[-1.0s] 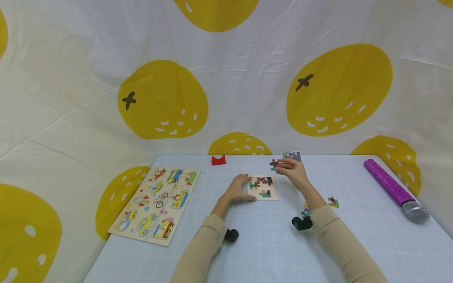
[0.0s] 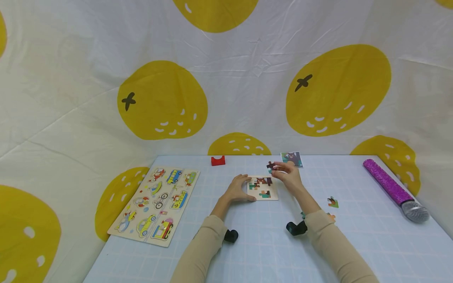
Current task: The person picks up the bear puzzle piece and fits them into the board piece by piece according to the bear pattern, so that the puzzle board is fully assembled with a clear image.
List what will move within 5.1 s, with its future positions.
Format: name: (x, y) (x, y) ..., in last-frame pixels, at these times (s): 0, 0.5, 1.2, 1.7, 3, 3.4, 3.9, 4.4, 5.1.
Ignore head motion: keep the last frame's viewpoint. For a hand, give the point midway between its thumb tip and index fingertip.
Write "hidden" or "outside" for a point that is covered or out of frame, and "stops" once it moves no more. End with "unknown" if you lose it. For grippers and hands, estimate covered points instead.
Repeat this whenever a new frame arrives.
dark brown and teal jigsaw piece: (271, 167) (270, 168) (267, 172) (267, 171) (271, 175) (270, 182) stops
right hand: (273, 169) (272, 172) (270, 175) (268, 173) (276, 172) (272, 184) (269, 186) (269, 189) (269, 190)

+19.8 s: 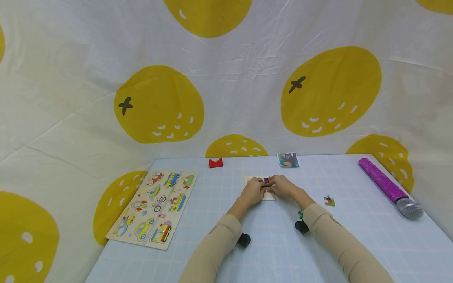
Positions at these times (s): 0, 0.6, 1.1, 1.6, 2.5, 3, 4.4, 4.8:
left hand: (266, 189) (266, 189) (266, 189) (265, 188) (250, 191) stops

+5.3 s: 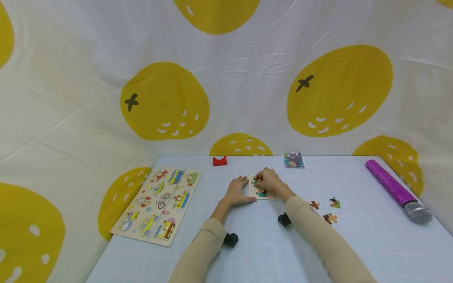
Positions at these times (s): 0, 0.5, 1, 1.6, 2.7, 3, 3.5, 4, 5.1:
green and brown jigsaw piece: (257, 181) (258, 181) (264, 173) (266, 169) (265, 167) (269, 170) (278, 173) (273, 174) (262, 174)
left hand: (252, 190) (252, 190) (253, 190) (255, 192) (258, 189) (258, 189) (262, 189) (265, 189) (257, 187)
right hand: (255, 182) (255, 183) (264, 174) (266, 169) (267, 168) (271, 170) (279, 172) (275, 173) (265, 172)

